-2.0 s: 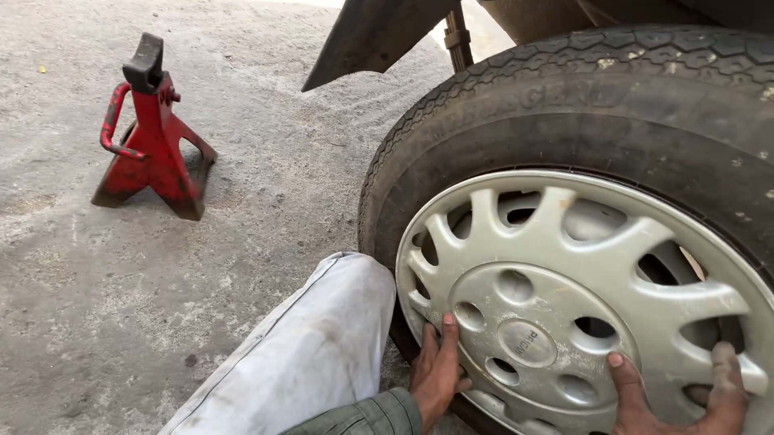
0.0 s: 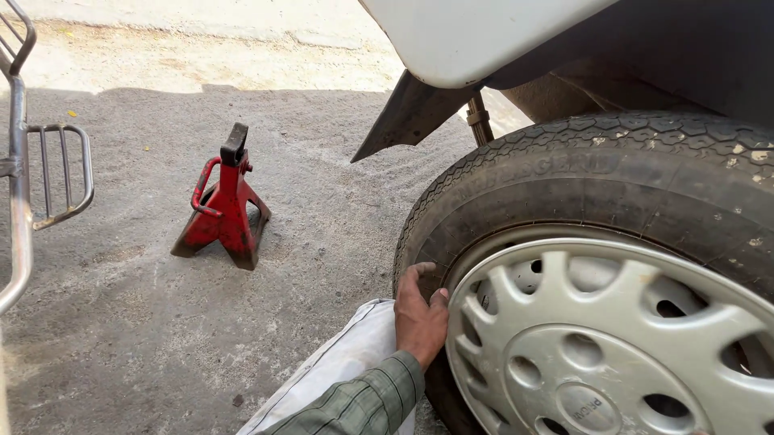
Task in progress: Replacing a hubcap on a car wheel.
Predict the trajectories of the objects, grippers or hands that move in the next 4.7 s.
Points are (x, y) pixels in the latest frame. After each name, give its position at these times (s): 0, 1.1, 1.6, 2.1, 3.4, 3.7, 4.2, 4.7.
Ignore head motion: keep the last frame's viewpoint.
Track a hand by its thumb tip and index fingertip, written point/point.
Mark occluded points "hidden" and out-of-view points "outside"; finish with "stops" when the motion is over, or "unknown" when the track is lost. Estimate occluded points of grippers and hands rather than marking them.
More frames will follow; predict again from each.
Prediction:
silver plastic hubcap: (590, 393) (561, 388) (566, 395) (575, 389) (560, 392) (544, 390) (563, 390) (567, 392)
left hand: (445, 284)/(441, 272) (493, 259)/(485, 250) (489, 257)/(486, 244) (501, 256)/(485, 243) (505, 255)/(483, 247) (509, 260)/(484, 251) (503, 251)/(489, 249) (501, 253)/(486, 250)

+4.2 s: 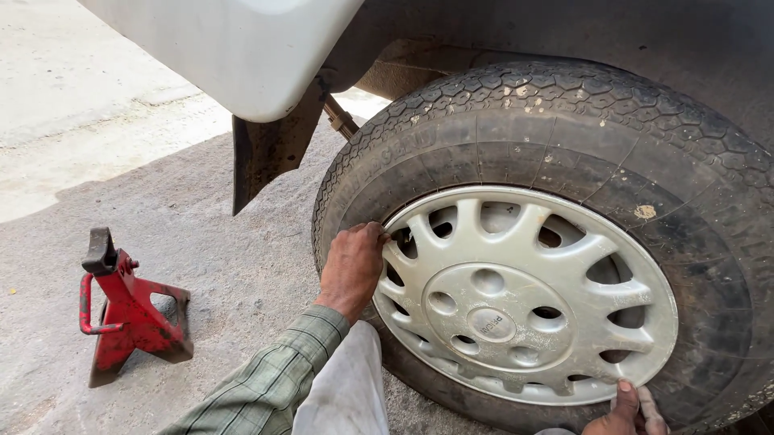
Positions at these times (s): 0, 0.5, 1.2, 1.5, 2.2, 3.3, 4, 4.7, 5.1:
silver plastic hubcap: (497, 317) (495, 318) (498, 322) (499, 326) (499, 327) (480, 323) (491, 323) (494, 327) (489, 332)
left hand: (388, 235)/(380, 237) (388, 236)/(379, 239) (391, 240)/(382, 239) (393, 243)/(384, 240) (392, 244)/(383, 245) (433, 298)/(384, 228) (436, 299)/(380, 226) (438, 300)/(388, 223) (437, 303)/(392, 224)
right hand: (633, 379)/(633, 383) (627, 384)/(630, 387) (630, 392)/(634, 398) (637, 396)/(639, 399) (633, 391)/(635, 399) (599, 391)/(614, 409) (627, 385)/(638, 392) (620, 391)/(633, 411) (602, 394)/(613, 408)

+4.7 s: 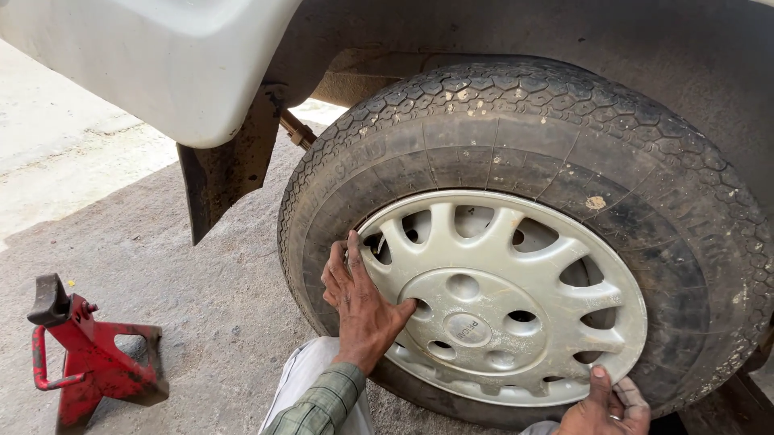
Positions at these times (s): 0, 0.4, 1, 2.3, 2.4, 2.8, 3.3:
left hand: (412, 304)/(351, 235) (411, 308)/(355, 236) (418, 310)/(353, 236) (450, 325)/(456, 277) (454, 323)/(456, 275) (460, 328)/(453, 279) (471, 325)/(458, 292)
right hand: (600, 365)/(614, 381) (584, 369)/(596, 380) (573, 369)/(597, 391) (515, 318)/(559, 324) (518, 317)/(559, 323) (522, 318)/(560, 327) (526, 327)/(566, 337)

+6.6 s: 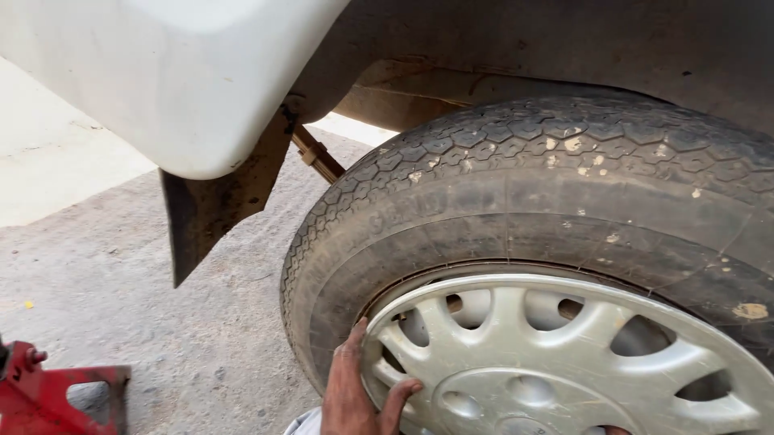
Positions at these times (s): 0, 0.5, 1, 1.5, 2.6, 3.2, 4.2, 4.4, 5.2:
silver plastic hubcap: (535, 413) (534, 420) (522, 418) (515, 415) (517, 419) (508, 409) (517, 414) stops
left hand: (414, 382)/(358, 321) (421, 381)/(360, 324) (471, 418)/(349, 329) (470, 421)/(352, 333) (466, 419)/(347, 336) unknown

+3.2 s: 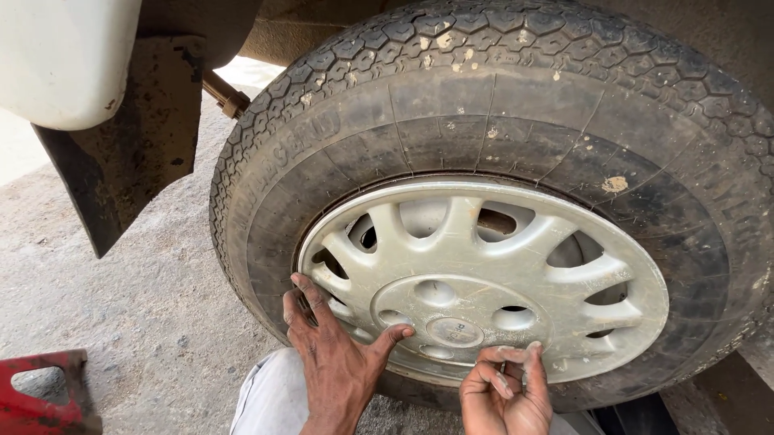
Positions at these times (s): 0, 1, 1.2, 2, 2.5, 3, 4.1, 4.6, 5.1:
silver plastic hubcap: (458, 320) (464, 322) (464, 325) (466, 323) (471, 332) (465, 338) stops

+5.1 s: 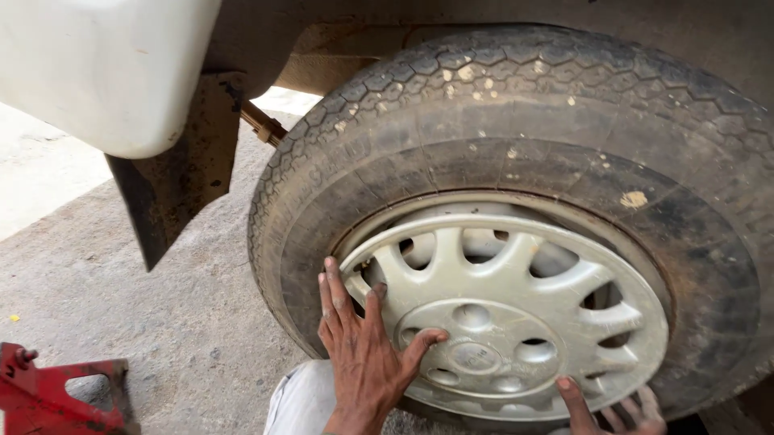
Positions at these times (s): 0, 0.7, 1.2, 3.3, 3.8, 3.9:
silver plastic hubcap: (479, 348) (475, 340) (477, 338) (513, 361) (504, 345) (503, 343)
left hand: (443, 331)/(378, 290) (441, 332)/(378, 287) (442, 327)/(374, 280) (433, 358)/(324, 302) unknown

